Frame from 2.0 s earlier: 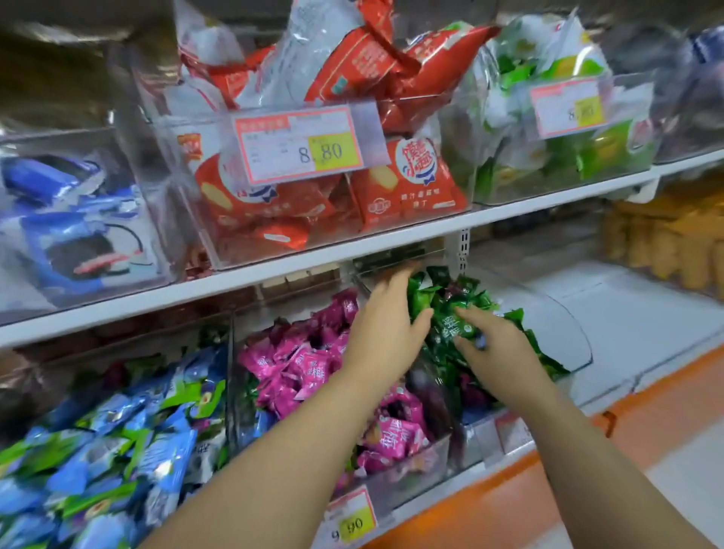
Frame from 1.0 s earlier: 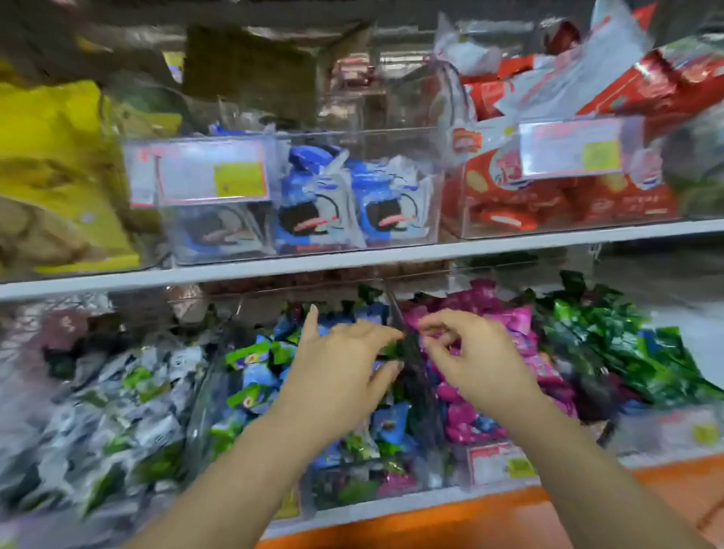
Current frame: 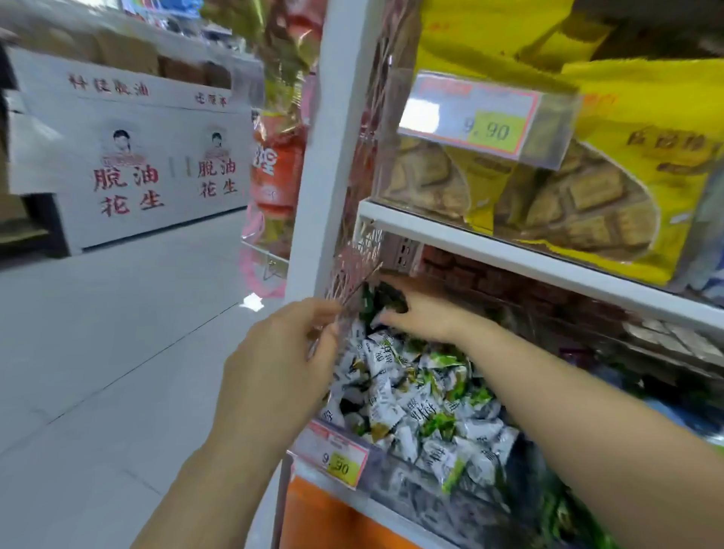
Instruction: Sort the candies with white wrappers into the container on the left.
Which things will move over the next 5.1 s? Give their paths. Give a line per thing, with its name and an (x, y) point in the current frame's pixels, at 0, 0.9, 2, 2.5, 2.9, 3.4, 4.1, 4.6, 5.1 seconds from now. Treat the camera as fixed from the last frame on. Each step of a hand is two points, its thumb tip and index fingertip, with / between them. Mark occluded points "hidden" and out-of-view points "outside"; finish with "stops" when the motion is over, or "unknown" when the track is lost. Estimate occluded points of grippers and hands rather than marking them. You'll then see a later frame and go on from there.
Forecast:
dark green wrapped candy: (390, 299) (365, 313) (357, 339) (347, 337) (462, 371) (720, 486) hidden hidden hidden
dark green wrapped candy: hidden hidden hidden (384, 304) (504, 421) outside outside hidden hidden
left hand: (332, 323)/(345, 304) (320, 346)/(323, 353) (353, 341)/(352, 313) (344, 335)/(342, 306) (471, 388)/(456, 378) outside outside outside (522, 405)/(533, 392)
right hand: (374, 317)/(376, 272) (387, 307)/(380, 294) (372, 303)/(369, 288) (375, 310)/(377, 286) (493, 435)/(483, 415) outside outside outside (597, 406)/(580, 396)

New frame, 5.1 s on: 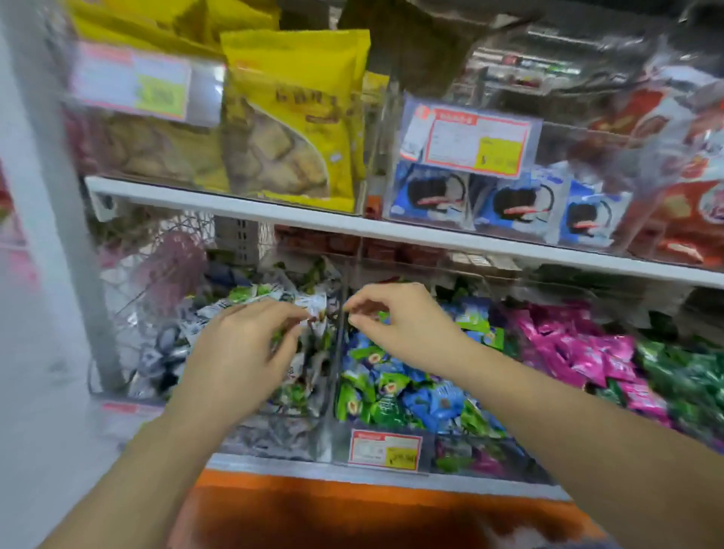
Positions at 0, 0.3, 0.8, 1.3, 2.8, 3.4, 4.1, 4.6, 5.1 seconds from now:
blue and green wrapped candy: (214, 274) (214, 274) (214, 274) (212, 300) (208, 323) (300, 326) hidden hidden hidden
blue and green wrapped candy: hidden hidden hidden hidden (218, 261) (292, 347) (430, 293) hidden hidden
left hand: (295, 330)/(306, 317) (191, 316)/(206, 301) (152, 298)/(169, 283) (170, 292)/(163, 255) (198, 307)/(185, 285) (283, 316)/(281, 280) (356, 332)/(370, 317) (260, 322)/(274, 307) (162, 321)/(182, 305)
right hand: (350, 314)/(343, 310) (265, 286)/(265, 266) (236, 285)/(243, 285) (197, 292)/(187, 290) (213, 256)/(218, 256) (285, 351)/(287, 346) (424, 294)/(420, 262) (326, 286)/(326, 268) (225, 293)/(251, 266)

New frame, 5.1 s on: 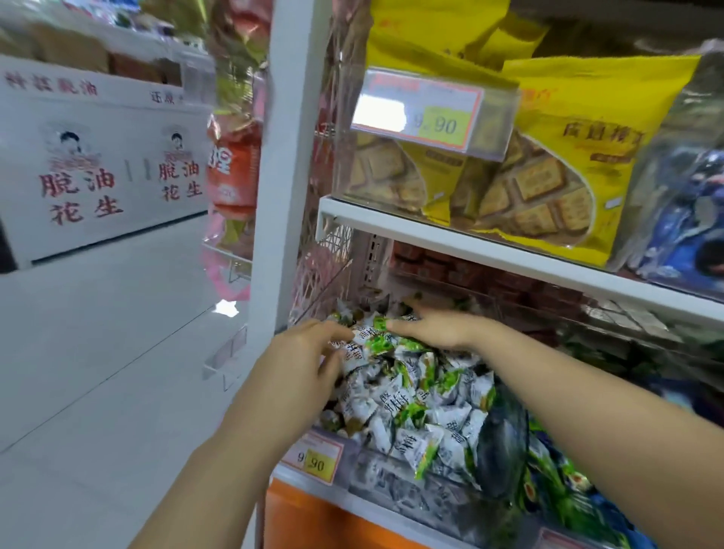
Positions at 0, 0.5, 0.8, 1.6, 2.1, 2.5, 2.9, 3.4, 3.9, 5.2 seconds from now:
pile of white wrapped candies: (407, 391) (410, 387) (414, 391) (459, 407) (429, 400) (422, 392) (427, 383) (452, 393) (449, 393) (459, 384)
left hand: (340, 345)/(357, 331) (349, 347)/(364, 326) (371, 358)/(384, 333) (464, 347)/(472, 324) (451, 387)/(456, 361) (399, 356)/(408, 337) (407, 346)/(415, 323) (483, 334)/(484, 291) (480, 343)/(487, 308) (468, 314)/(473, 302)
right hand: (381, 321)/(398, 294) (369, 365)/(353, 350) (401, 374)/(372, 370) (503, 361)/(484, 341) (508, 358)/(485, 338) (509, 358)/(486, 339) (510, 352)/(489, 332) (504, 355)/(488, 329) stops

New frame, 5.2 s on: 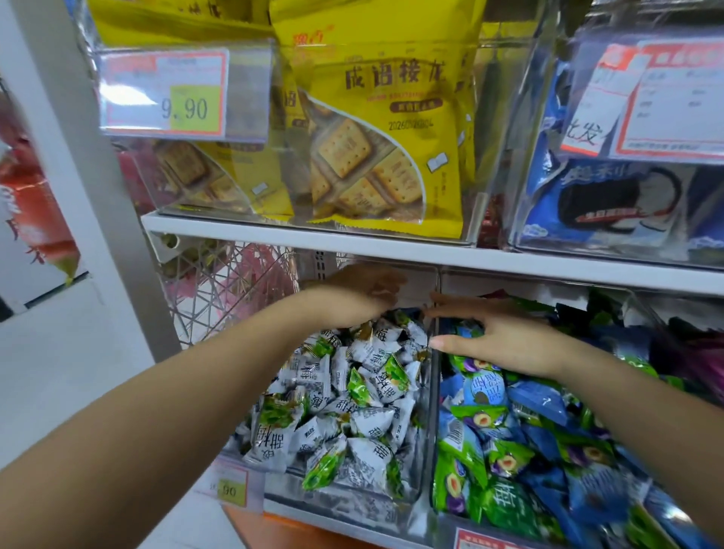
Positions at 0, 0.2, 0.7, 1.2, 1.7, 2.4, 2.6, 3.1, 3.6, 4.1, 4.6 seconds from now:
blue and green wrapped candy: hidden hidden (402, 306) (439, 334) (544, 331) hidden hidden hidden hidden hidden hidden
pile of white wrapped candies: (339, 396) (359, 399) (341, 407) (341, 407) (341, 407) (330, 396) (334, 396) (331, 400) (345, 408) (345, 404) (327, 396)
left hand: (396, 296)/(406, 280) (419, 311)/(415, 286) (406, 316)/(406, 284) (438, 341)/(423, 322) (437, 353)/(444, 308) (372, 451)/(410, 400) (356, 402)/(393, 368) (346, 346)/(365, 306) (420, 342)/(428, 306) (391, 350)/(400, 328) (338, 320)/(348, 311)
right hand: (428, 340)/(414, 305) (428, 341)/(415, 305) (429, 341)/(416, 306) (447, 349)/(437, 287) (546, 339)/(537, 309) (434, 378)/(406, 355) (436, 385)/(408, 360) (433, 386)/(406, 363) (432, 337)/(414, 323) stops

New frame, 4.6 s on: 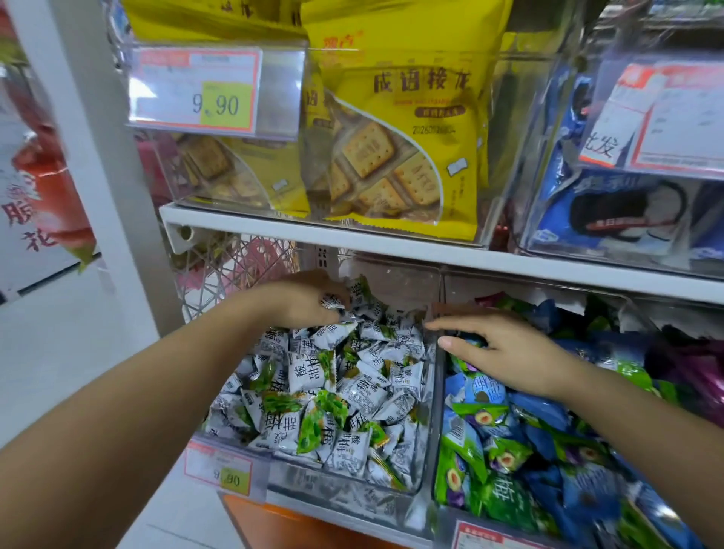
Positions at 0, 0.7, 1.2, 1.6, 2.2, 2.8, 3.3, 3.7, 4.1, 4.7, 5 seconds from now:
dark green wrapped candy: hidden hidden hidden hidden hidden hidden hidden (211, 429) (223, 420) (272, 361) (431, 424)
pile of white wrapped candies: (328, 391) (324, 393) (310, 382) (321, 389) (289, 400) (317, 388) (326, 388) (319, 395) (342, 383) (322, 377) (322, 377)
left hand: (341, 316)/(351, 308) (318, 315)/(334, 292) (211, 367)/(231, 355) (199, 375)/(218, 368) (187, 396)/(175, 408) (184, 394)/(170, 409) (187, 387)/(170, 405) (188, 390)/(173, 405) (184, 392)/(171, 405) (205, 379)/(202, 388) (353, 387)/(357, 387)
right hand: (436, 338)/(417, 321) (394, 351)/(376, 321) (299, 447)/(250, 428) (355, 401)/(332, 382) (259, 413)/(230, 374) (281, 458)/(202, 426) (334, 394)/(300, 395) (301, 403)/(278, 369) (226, 428)/(204, 423) (283, 360)/(284, 342) (447, 429)/(436, 397)

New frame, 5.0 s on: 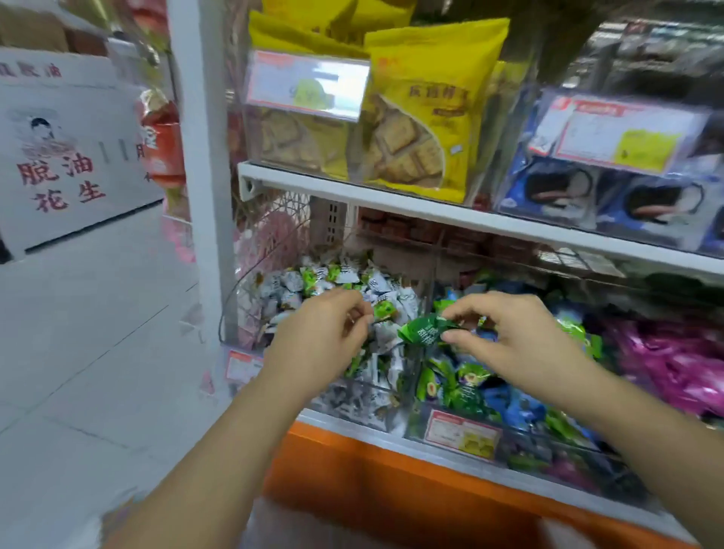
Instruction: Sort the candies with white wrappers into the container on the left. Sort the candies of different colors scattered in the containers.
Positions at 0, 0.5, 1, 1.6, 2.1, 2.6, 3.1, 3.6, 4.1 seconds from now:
dark green wrapped candy: (427, 329) outside hidden hidden hidden hidden hidden hidden hidden
left hand: (370, 310)/(373, 312) (599, 367)/(595, 366) (703, 422)/(704, 389) (560, 365)/(570, 349) (257, 296)/(270, 280) (231, 316)/(224, 324) stops
right hand: (438, 333)/(431, 316) outside outside (610, 365)/(592, 337) (347, 326)/(333, 306) (316, 345)/(299, 338) (346, 318)/(325, 299) (280, 350)/(257, 340) (305, 346)/(288, 342)

